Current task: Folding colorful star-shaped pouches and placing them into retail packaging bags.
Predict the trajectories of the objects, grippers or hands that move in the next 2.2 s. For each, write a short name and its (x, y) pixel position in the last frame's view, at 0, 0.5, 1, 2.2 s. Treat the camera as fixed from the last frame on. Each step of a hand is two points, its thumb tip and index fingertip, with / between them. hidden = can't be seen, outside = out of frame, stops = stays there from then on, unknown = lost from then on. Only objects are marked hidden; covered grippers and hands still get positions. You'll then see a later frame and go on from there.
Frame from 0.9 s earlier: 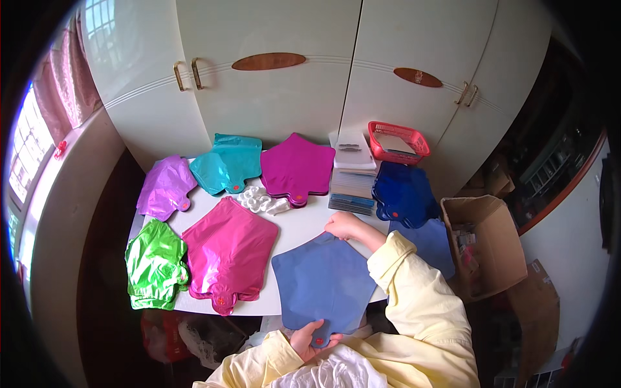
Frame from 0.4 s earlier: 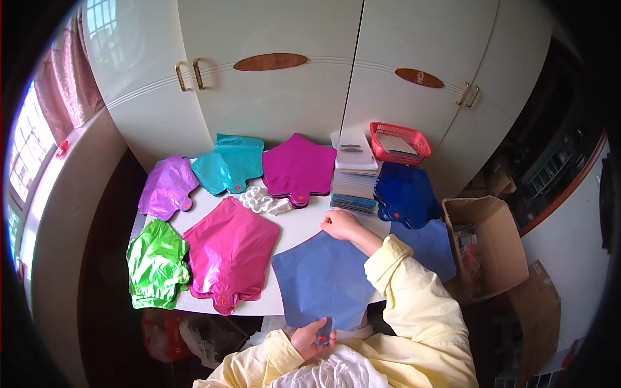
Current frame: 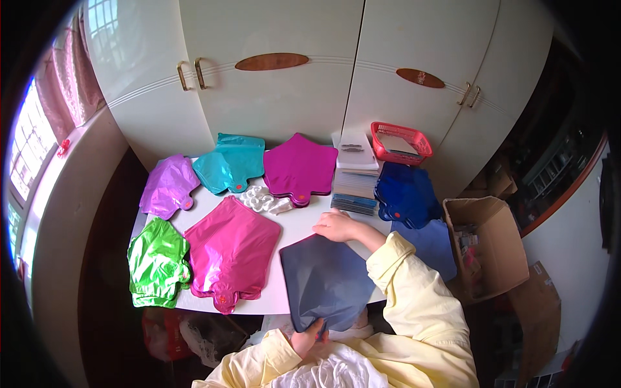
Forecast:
right hand: (314, 228)/(317, 232) (319, 221)/(327, 225) (321, 226)/(325, 224) (322, 219)/(329, 221)

